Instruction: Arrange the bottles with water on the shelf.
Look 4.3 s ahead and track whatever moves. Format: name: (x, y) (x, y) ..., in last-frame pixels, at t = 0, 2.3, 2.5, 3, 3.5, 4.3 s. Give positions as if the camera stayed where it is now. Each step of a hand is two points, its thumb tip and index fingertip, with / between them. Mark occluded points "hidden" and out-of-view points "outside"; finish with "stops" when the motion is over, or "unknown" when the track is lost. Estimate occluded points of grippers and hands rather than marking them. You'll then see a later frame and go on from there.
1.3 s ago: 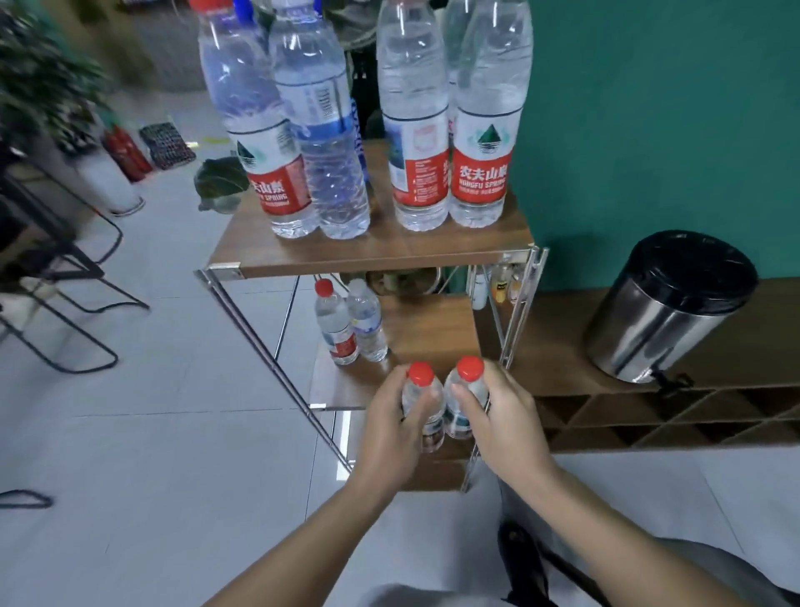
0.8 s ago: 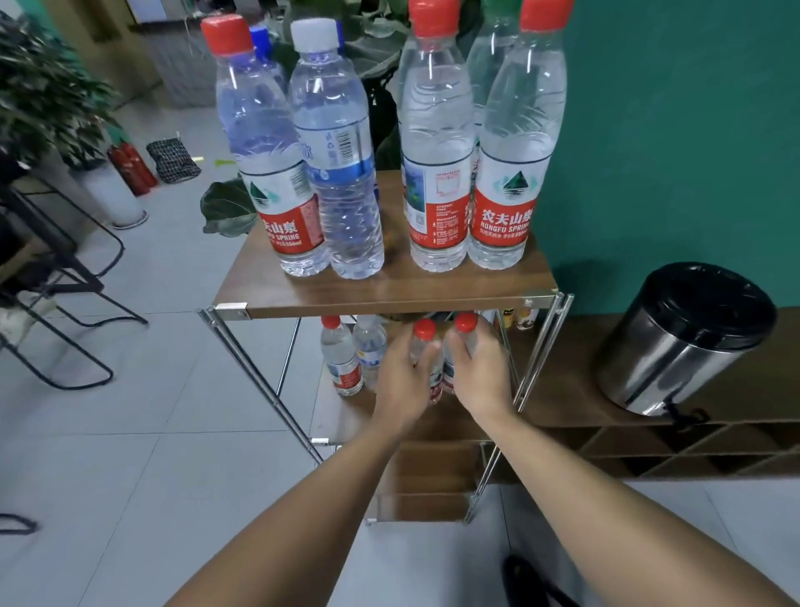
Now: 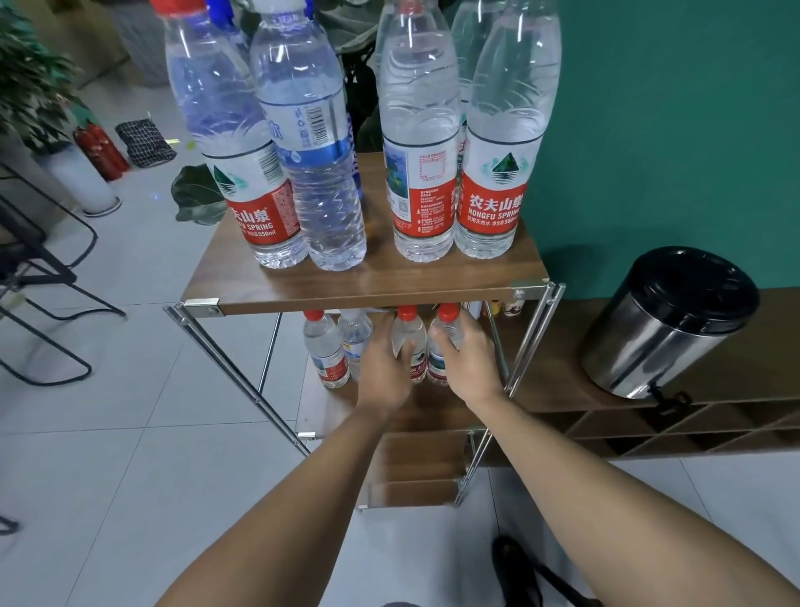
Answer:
black-capped bottle with white label: hidden (513, 283) (526, 297) (567, 349) (541, 444) (313, 400)
white-capped clear bottle: hidden (541, 283) (555, 297) (599, 354) (583, 438) (365, 400)
left hand: (416, 337)/(406, 300) (499, 276)/(499, 270) (515, 299)/(512, 291) (567, 348)/(557, 345) (550, 448)/(550, 433) (324, 380)/(320, 369)
right hand: (431, 321)/(437, 310) (534, 281)/(540, 273) (546, 291)/(554, 281) (587, 355)/(595, 343) (563, 441)/(586, 418) (353, 390)/(375, 374)

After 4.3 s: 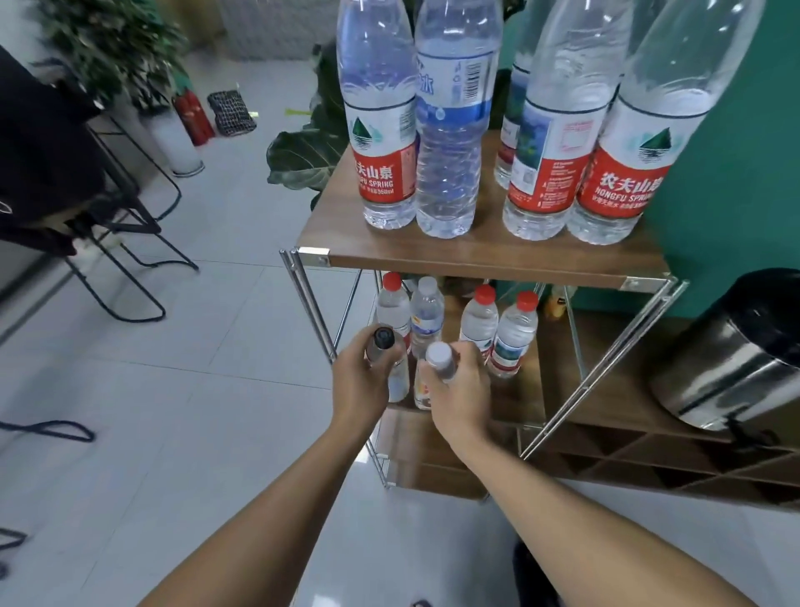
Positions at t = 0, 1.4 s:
black-capped bottle with white label: (390, 363) (450, 325)
white-capped clear bottle: (434, 374) (486, 348)
left hand: (398, 348)/(396, 337) (659, 376)/(672, 391)
right hand: (423, 362)/(446, 351) (697, 364)/(686, 360)

